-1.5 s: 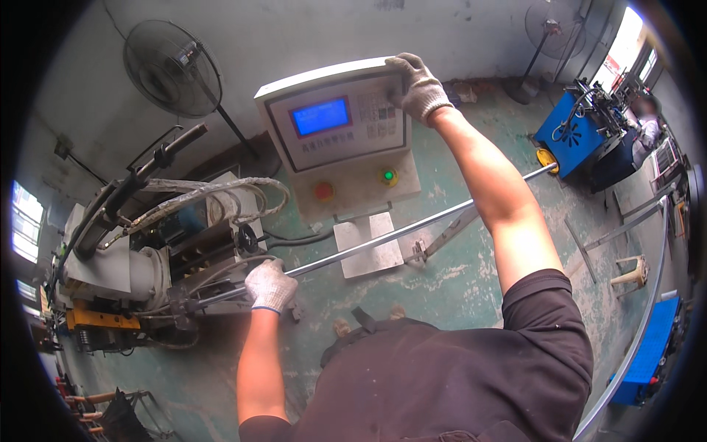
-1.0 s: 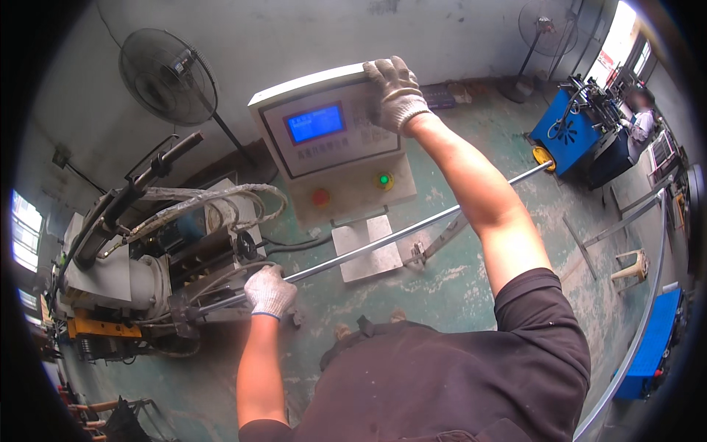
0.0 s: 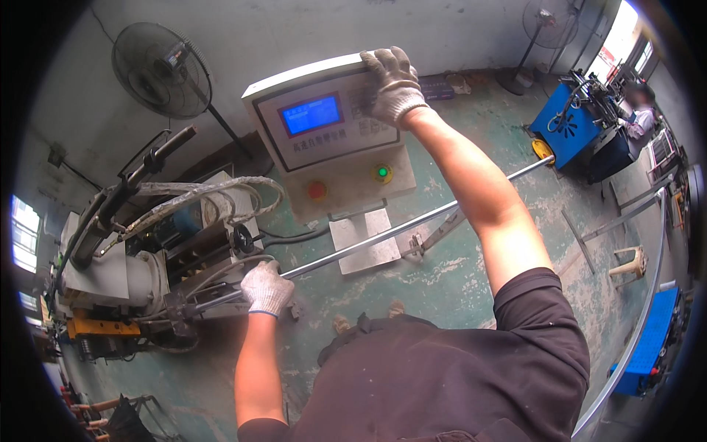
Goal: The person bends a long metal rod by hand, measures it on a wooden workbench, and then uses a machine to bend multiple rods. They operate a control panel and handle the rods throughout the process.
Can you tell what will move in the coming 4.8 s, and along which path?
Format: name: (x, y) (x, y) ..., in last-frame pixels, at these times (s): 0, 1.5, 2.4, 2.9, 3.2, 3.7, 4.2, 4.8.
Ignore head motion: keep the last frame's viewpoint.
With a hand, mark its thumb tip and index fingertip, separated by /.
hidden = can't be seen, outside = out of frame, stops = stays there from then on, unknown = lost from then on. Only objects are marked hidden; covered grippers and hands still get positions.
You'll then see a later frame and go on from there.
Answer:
left hand: (279, 279)/(277, 272) (280, 279)/(278, 273) (279, 279)/(276, 272) (279, 279)/(277, 272) (279, 278)/(277, 271) (277, 279)/(276, 271) (278, 282)/(275, 275) (280, 319)/(273, 309)
right hand: (372, 95)/(364, 52) (370, 96)/(362, 55) (379, 86)/(366, 55) (386, 93)/(370, 54) (385, 91)/(369, 54) (386, 92)/(370, 54) (383, 92)/(367, 57) (332, 218)/(332, 196)

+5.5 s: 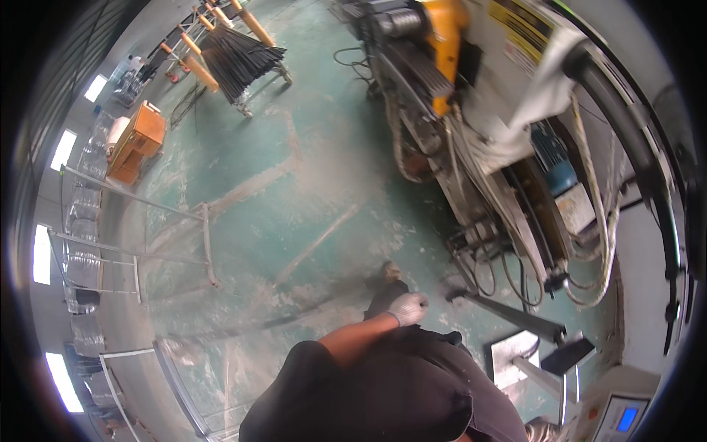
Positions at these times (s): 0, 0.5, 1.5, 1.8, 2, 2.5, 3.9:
left hand: (424, 306)/(423, 304) (327, 195)/(328, 197) (235, 109)/(236, 113) (231, 112)/(232, 117) (226, 107)/(227, 112) (226, 81)/(228, 83) (234, 70)/(239, 74)
right hand: (557, 406)/(568, 406) (452, 283)/(454, 286) (265, 77)/(274, 74) (257, 79)/(266, 74) (263, 82)/(269, 78) (254, 69)/(256, 73) (247, 76)/(258, 76)

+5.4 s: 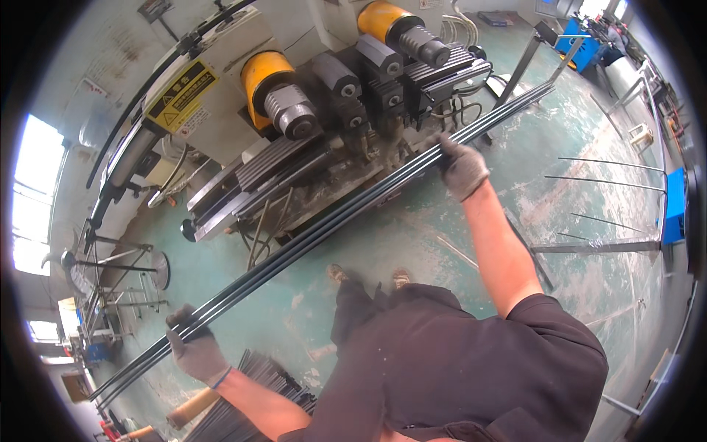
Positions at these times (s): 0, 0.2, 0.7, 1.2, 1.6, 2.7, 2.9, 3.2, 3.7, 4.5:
bundle of long dark metal rods: (326, 224) (334, 192) (312, 162) (325, 144) (337, 127) (341, 133) (297, 165) (256, 235) (256, 300) (286, 394)
left hand: (172, 329)/(177, 316) (187, 293)/(196, 282) (185, 252)/(189, 238) (174, 241)/(184, 234) (187, 227)/(194, 217) (200, 228)/(200, 220) (205, 228)/(203, 222) (199, 257)/(202, 253) (202, 317)/(205, 315) (261, 401)/(265, 401)
right hand: (446, 135)/(438, 136) (451, 110)/(442, 113) (422, 84)/(420, 85) (416, 83)/(416, 80) (408, 73)/(407, 78) (410, 77)/(410, 84) (418, 82)/(418, 83) (465, 106)/(455, 105) (486, 122)/(478, 127) (467, 211)/(470, 223)

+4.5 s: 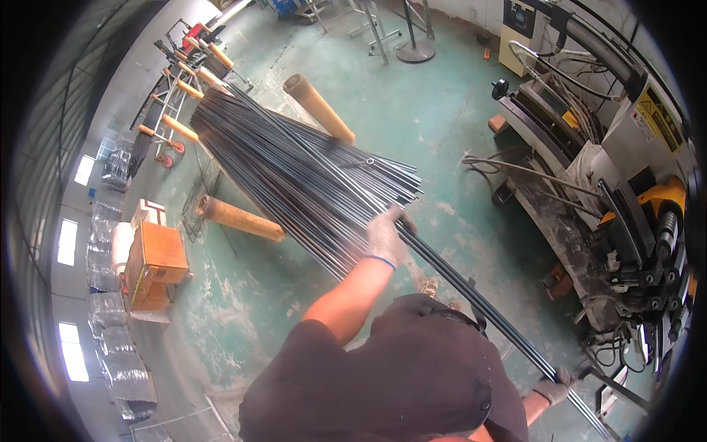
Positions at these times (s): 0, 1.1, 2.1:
bundle of long dark metal rods: (403, 232) (358, 206) hidden
left hand: (396, 206)/(401, 212) (348, 191)/(349, 189) (333, 232)/(333, 232)
right hand: (575, 375)/(569, 379) (529, 301)/(515, 296) (388, 250)/(392, 249)

